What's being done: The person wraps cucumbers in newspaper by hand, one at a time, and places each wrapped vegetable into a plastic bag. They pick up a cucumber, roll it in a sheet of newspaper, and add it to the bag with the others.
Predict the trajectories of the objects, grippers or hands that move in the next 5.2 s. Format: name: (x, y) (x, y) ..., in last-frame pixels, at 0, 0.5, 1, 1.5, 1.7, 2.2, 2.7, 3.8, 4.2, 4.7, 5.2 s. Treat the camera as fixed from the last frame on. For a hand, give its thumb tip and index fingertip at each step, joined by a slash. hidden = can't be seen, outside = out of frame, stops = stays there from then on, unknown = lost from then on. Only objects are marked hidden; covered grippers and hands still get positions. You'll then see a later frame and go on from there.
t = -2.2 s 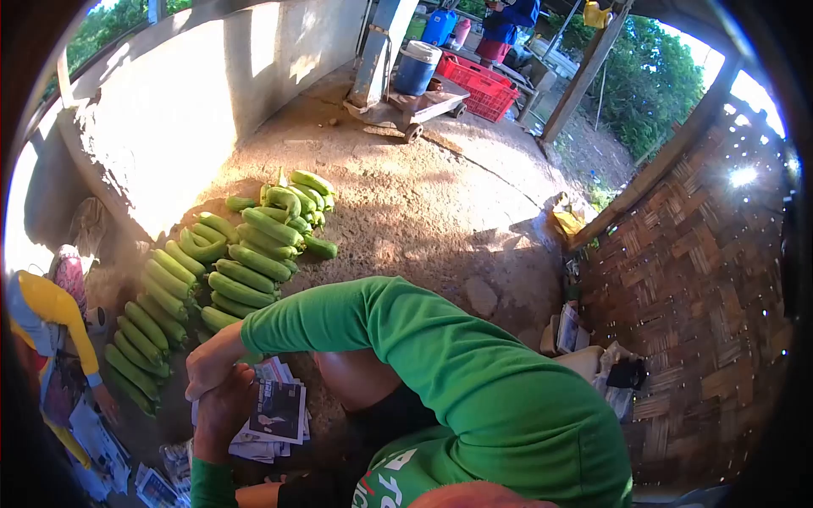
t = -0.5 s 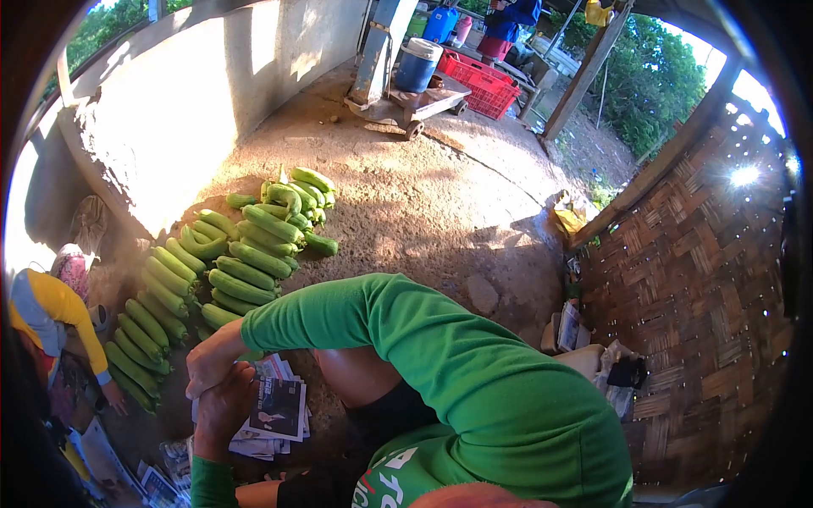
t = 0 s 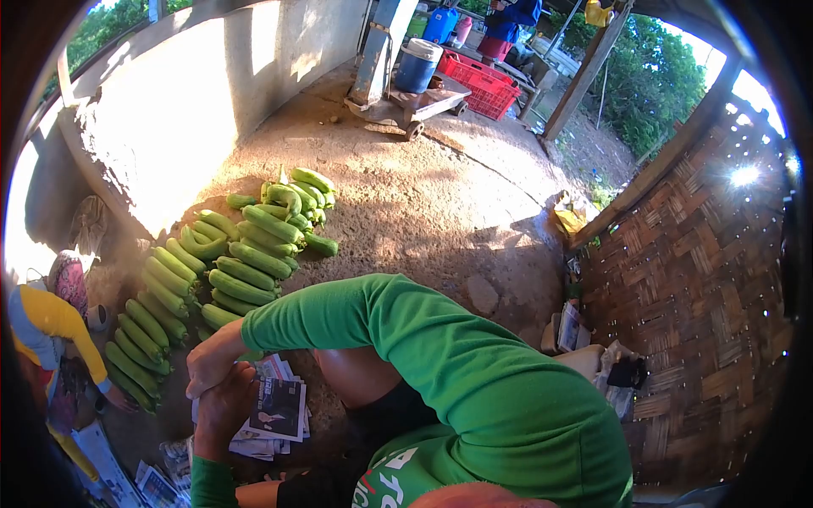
right hand: (193, 393)/(212, 387) (192, 395)/(212, 388) (192, 396)/(213, 387) (192, 397)/(215, 387) (193, 396)/(214, 386) (193, 396)/(213, 385) (193, 396)/(212, 387) (248, 264)/(254, 255) (256, 258)/(262, 250) (253, 269)/(265, 254) (261, 271)/(268, 259)

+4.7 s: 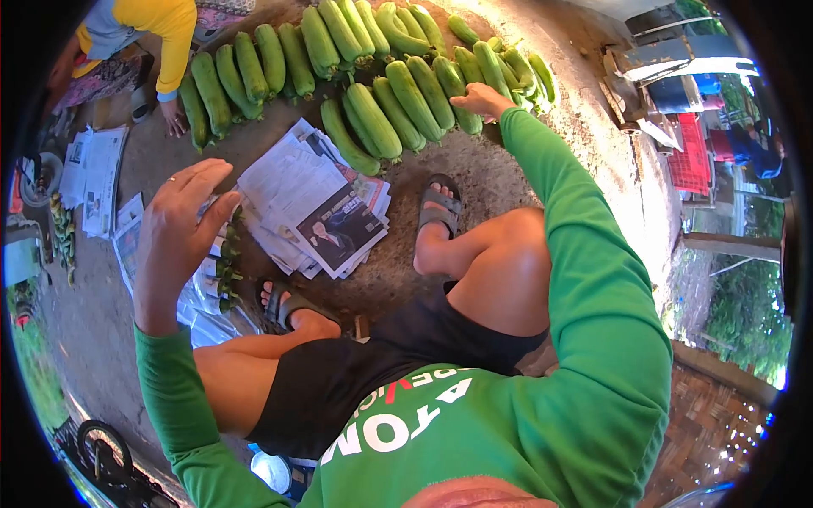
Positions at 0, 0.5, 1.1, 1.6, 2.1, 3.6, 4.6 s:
large green cucumber: (490, 71) (495, 75) (395, 41) (298, 120) (304, 112) (223, 156) (227, 199)
left hand: (229, 196)/(222, 166) (221, 201)/(215, 173) (258, 216)/(257, 184) (256, 219)/(253, 189) (260, 217)/(255, 186) (244, 155)/(249, 141) (250, 213)/(231, 195)
right hand: (452, 99)/(469, 97) (457, 108)/(469, 104) (405, 74)/(409, 69) (315, 179)/(322, 157) (317, 168)/(326, 140) (243, 184)/(249, 171) (376, 228)/(382, 215)

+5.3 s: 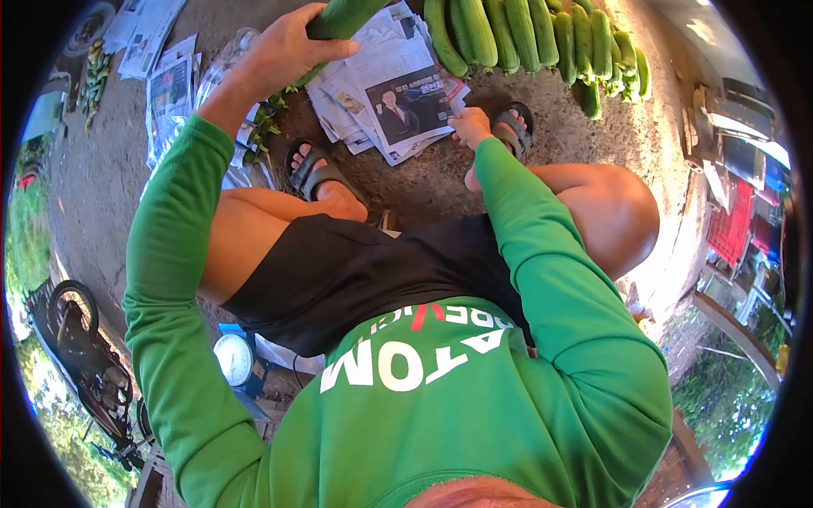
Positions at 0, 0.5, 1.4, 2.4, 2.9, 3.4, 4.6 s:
large green cucumber: (337, 23) (397, 37) (410, 84) (406, 82) (404, 86) (397, 80) outside
newspaper sheet with dark portrait photo: (400, 86) (388, 74) (386, 70) (380, 64) (382, 55) (402, 59) outside
left hand: (358, 44)/(338, 20) (378, 73)/(371, 52) (401, 108)/(393, 82) (405, 100)/(389, 90) (396, 103)/(392, 84) (390, 92)/(393, 81) outside
right hand: (448, 120)/(452, 121) (439, 97)/(441, 98) (439, 98)/(437, 100) (437, 81)/(435, 80) (435, 66)/(436, 59) (416, 96)/(413, 89) outside

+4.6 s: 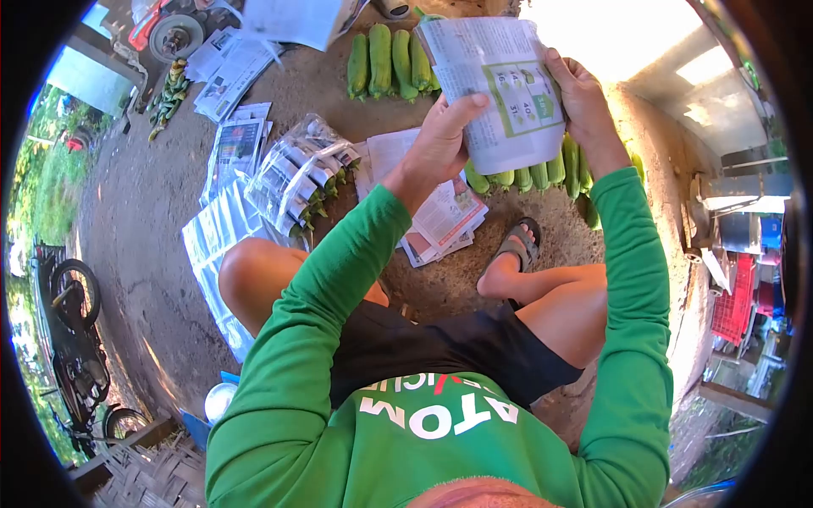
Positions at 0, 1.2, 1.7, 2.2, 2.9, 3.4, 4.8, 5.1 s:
large green cucumber: (508, 121) (493, 99) (471, 97) (408, 100) (484, 88) (442, 137) (328, 226) (309, 234)
newspaper sheet with dark portrait photo: (498, 95) (493, 99) (471, 97) (408, 100) (484, 88) (442, 137) (325, 224) (308, 232)
left hand: (483, 96)/(498, 82) (452, 81)/(486, 76) (419, 82)/(455, 89) (368, 77)/(410, 90) (504, 93)/(502, 96) (451, 155)/(467, 137) (277, 220)/(271, 206) (280, 218)/(274, 210)
right hand: (552, 51)/(539, 64) (494, 68)/(490, 80) (475, 70)/(451, 82) (430, 53)/(402, 80) (513, 44)/(520, 31) (492, 138)/(518, 60) (343, 238)/(343, 229) (318, 249)/(323, 241)

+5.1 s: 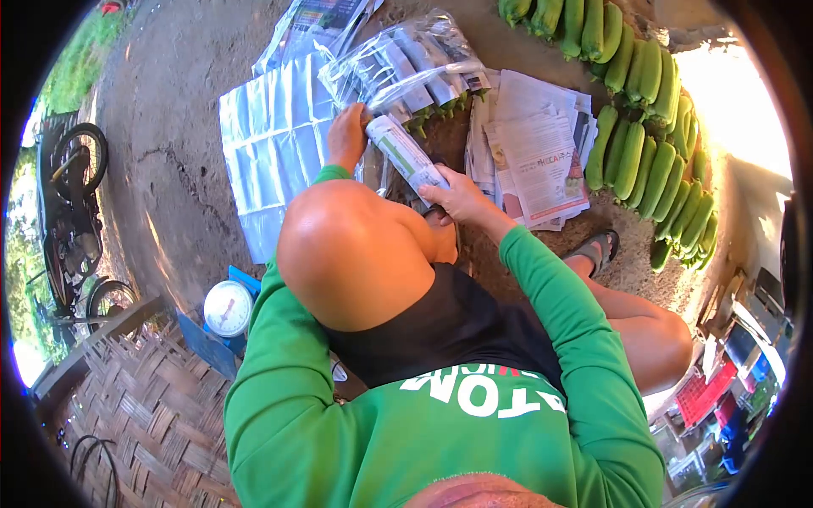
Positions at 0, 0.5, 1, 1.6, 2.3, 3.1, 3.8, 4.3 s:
large green cucumber: (409, 160) (375, 117) (374, 103) hidden hidden hidden hidden hidden
newspaper sheet with dark portrait photo: (408, 157) (375, 117) (374, 103) hidden hidden hidden hidden hidden
green cucumber: (629, 160) (629, 160) (629, 160) (629, 160) (632, 155) (611, 159) (535, 163) (543, 167)
clear plastic bag of wrapped cucumbers: (404, 74) (401, 72) (403, 75) (426, 76) stops
left hand: (367, 120)/(361, 109) (355, 119)/(350, 116) (366, 113)/(355, 113) (516, 95)/(502, 41) (596, 189)/(604, 156) (572, 169)/(566, 130) (544, 188)/(529, 161) (544, 191)/(534, 162)
right hand: (422, 189)/(424, 175) (376, 140)/(386, 132) (416, 191)/(402, 180) (596, 193)/(595, 192) (625, 158)/(641, 164) (627, 169)/(615, 159) (584, 213)/(583, 210) (566, 199)/(567, 200)

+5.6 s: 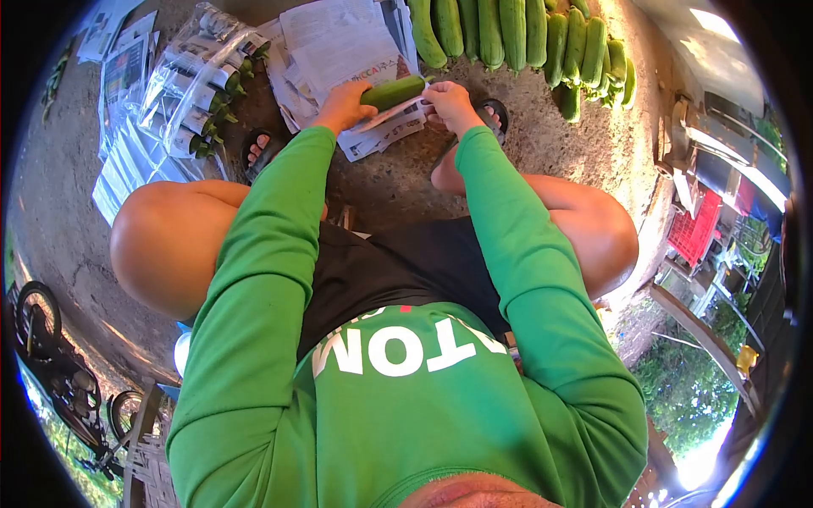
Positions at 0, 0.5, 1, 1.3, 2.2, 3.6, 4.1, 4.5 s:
green cucumber: (384, 95) (373, 85) (372, 86) (377, 80) (384, 53) (400, 54) (398, 56) (403, 48)
newspaper sheet with red print: (353, 63) (349, 54) (346, 54) (347, 44) (399, 51) (397, 53) (396, 51) (402, 44)
left hand: (374, 109)/(369, 87) (363, 95)/(360, 89) (369, 95)/(366, 77) (369, 98)/(362, 77) (396, 59)/(395, 54) (373, 51)/(398, 54) (412, 66)/(413, 77) (402, 106)/(391, 80)
right hand: (423, 92)/(426, 93) (417, 68)/(415, 67) (375, 89)/(370, 78) (394, 76)/(403, 59) (444, 24)/(420, 31) (431, 15)/(388, 28) (417, 7)/(388, 24) (388, 17)/(391, 17)

